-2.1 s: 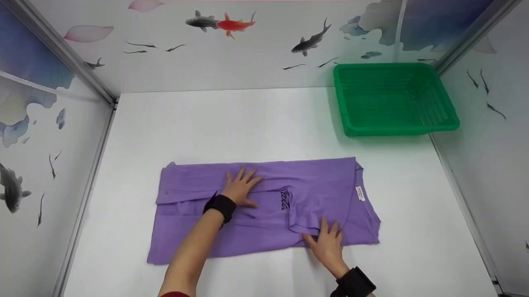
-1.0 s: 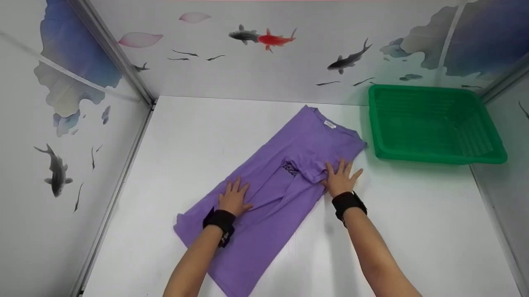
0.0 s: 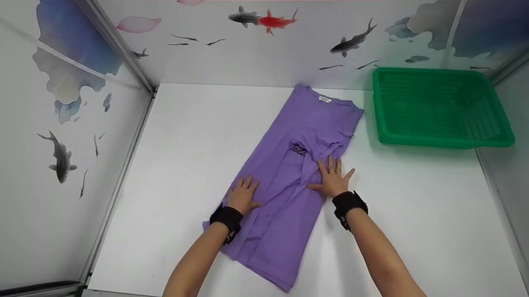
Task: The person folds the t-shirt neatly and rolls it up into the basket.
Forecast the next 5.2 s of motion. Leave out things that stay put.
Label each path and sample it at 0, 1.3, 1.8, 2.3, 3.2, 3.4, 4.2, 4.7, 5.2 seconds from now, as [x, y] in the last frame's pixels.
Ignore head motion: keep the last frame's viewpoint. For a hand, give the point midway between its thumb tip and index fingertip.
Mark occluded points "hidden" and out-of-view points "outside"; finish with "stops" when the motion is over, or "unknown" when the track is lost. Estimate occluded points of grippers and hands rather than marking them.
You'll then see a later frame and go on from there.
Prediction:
purple t-shirt: [286, 181] [319, 180] [320, 182] [320, 182] [320, 179] [320, 174] [319, 159] stops
left hand: [264, 193] [299, 189] [296, 217] [283, 265] [285, 256] [286, 242] [286, 187] stops
right hand: [318, 174] [343, 183] [348, 208] [357, 271] [366, 262] [370, 248] [362, 194] [363, 194] [370, 196]

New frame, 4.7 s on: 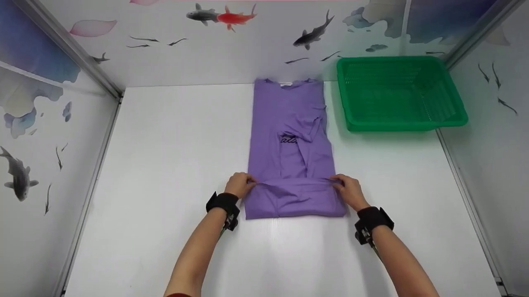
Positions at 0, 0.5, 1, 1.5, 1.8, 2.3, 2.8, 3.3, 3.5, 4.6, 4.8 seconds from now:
purple t-shirt: [292, 152] [292, 152] [291, 152] [291, 156] [290, 171] [290, 160] [290, 157] [289, 157] [289, 157] [289, 157] [289, 164]
left hand: [262, 184] [258, 183] [264, 216] [260, 216] [257, 232] [256, 196] [257, 178] [256, 178] [255, 180] [257, 206] [255, 214]
right hand: [335, 182] [341, 184] [335, 213] [338, 215] [343, 229] [343, 192] [336, 176] [336, 176] [339, 179] [335, 205] [336, 213]

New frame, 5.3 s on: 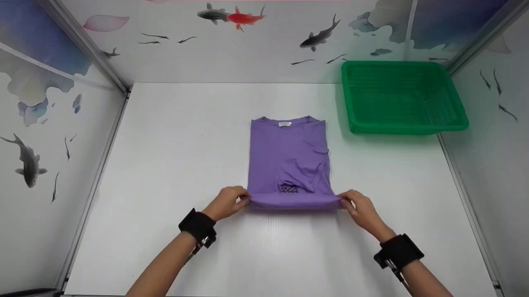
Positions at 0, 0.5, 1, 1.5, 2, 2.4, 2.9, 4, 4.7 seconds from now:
purple t-shirt: [290, 165] [291, 161] [290, 161] [289, 161] [290, 165] [289, 175] [290, 171] [289, 171] [289, 178]
left hand: [254, 200] [255, 169] [256, 168] [256, 198] [256, 199] [253, 187] [254, 163] [258, 190] [255, 166]
right hand: [342, 199] [333, 168] [332, 166] [331, 198] [334, 198] [338, 187] [328, 163] [330, 189] [334, 169]

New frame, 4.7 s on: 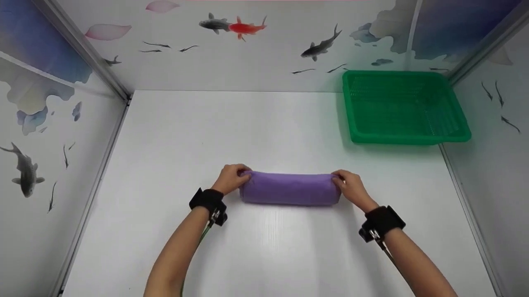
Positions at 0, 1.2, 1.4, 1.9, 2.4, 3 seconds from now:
purple t-shirt: [290, 188] [288, 179] [288, 179] [288, 180] [315, 151] hidden
left hand: [255, 176] [254, 181] [257, 181] [259, 179] [281, 149] unknown
right hand: [335, 179] [332, 183] [328, 182] [329, 179] [360, 152] unknown

